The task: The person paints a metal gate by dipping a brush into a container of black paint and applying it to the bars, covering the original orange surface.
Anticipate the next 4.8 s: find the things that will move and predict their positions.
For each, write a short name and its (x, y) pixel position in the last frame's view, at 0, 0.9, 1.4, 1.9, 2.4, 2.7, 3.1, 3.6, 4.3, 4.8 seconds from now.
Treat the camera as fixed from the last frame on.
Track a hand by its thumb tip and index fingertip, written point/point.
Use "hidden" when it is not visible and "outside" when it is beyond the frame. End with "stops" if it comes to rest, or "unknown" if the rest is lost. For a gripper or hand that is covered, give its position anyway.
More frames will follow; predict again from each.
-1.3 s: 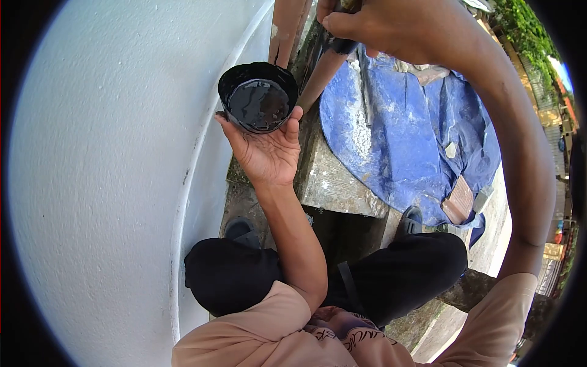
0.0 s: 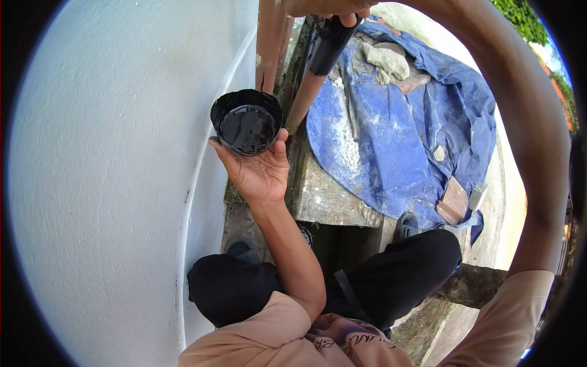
small black paint container: hidden hidden (252, 119) (257, 115) (257, 114) (257, 116) (247, 126) (241, 130) (246, 125) (259, 121)
paintbrush with dark handle: hidden hidden hidden hidden hidden outside outside (270, 43) (389, 86) (391, 65)

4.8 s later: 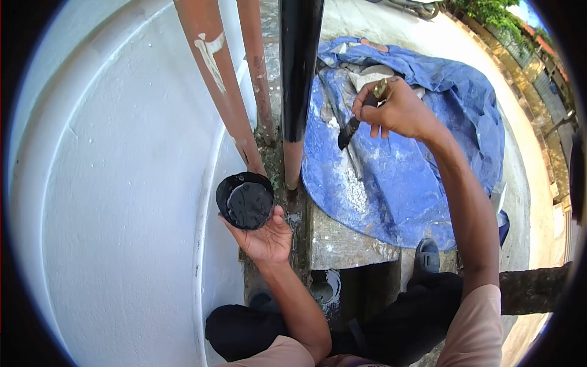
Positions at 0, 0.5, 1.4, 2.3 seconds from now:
paintbrush with dark handle: (360, 115) hidden outside hidden
left hand: (222, 218)/(246, 187) (210, 219)/(230, 190) (207, 225)/(227, 197) unknown

